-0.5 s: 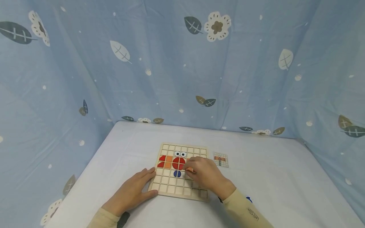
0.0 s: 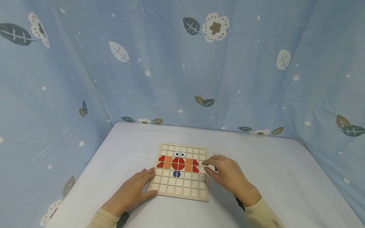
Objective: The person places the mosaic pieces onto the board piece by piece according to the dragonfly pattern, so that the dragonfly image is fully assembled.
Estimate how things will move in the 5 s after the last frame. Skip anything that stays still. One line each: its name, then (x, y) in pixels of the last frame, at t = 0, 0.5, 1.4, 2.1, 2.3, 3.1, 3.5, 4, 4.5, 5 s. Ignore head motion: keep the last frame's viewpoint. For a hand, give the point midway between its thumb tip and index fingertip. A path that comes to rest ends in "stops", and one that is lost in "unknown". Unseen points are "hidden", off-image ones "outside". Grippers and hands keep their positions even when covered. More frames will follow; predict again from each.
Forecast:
blue semicircle mosaic piece: (236, 193) (236, 193) (236, 194) (235, 194) (234, 193) (231, 191) (221, 187) (207, 184) (189, 182) (183, 179)
right hand: (203, 169) (226, 177) (236, 199) (235, 199) (234, 199) (231, 196) (221, 191) (207, 188) (189, 187) (182, 184)

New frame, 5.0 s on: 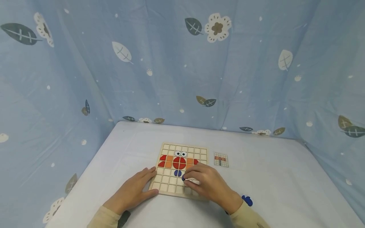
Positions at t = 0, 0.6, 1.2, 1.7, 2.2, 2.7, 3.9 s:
blue semicircle mosaic piece: (184, 179) (174, 179) stops
right hand: (183, 184) (172, 184) (171, 185) (173, 184) (172, 185) (178, 180) (240, 202)

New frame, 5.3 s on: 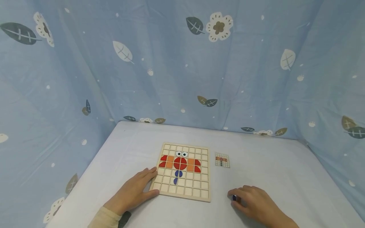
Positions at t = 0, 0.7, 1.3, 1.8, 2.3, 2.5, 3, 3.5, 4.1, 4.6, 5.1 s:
blue semicircle mosaic piece: (234, 198) (234, 200) (234, 199) (223, 187) (211, 182) (205, 181) (190, 181) (181, 180) stops
right hand: (231, 203) (234, 206) (232, 204) (222, 191) (210, 186) (203, 184) (190, 184) (180, 184) stops

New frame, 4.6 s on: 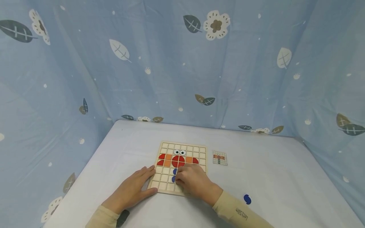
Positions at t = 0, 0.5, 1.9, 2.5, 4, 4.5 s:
blue semicircle mosaic piece: (246, 198) (246, 198) (246, 198) (247, 198) (241, 197) (231, 189)
right hand: (174, 184) (176, 184) (243, 198) (245, 206) (242, 204) (231, 195)

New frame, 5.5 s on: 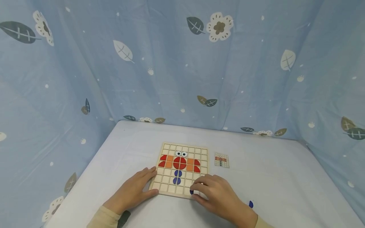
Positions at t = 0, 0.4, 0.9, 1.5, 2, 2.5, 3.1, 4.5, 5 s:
blue semicircle mosaic piece: (192, 191) (180, 187) (173, 189) stops
right hand: (190, 196) (178, 192) (171, 192) (171, 193) (171, 192) (172, 192) (172, 191) (251, 204) (252, 212)

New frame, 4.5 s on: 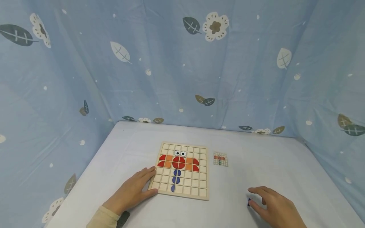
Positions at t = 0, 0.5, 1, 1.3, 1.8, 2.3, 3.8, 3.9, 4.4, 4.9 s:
blue semicircle mosaic piece: (249, 202) (250, 202) (249, 202) (249, 202) (248, 203) (239, 197) (186, 177) (184, 178) (177, 188) (176, 189)
right hand: (249, 202) (251, 209) (248, 210) (248, 210) (247, 211) (239, 203) (184, 180) (182, 182) (175, 192) (174, 193)

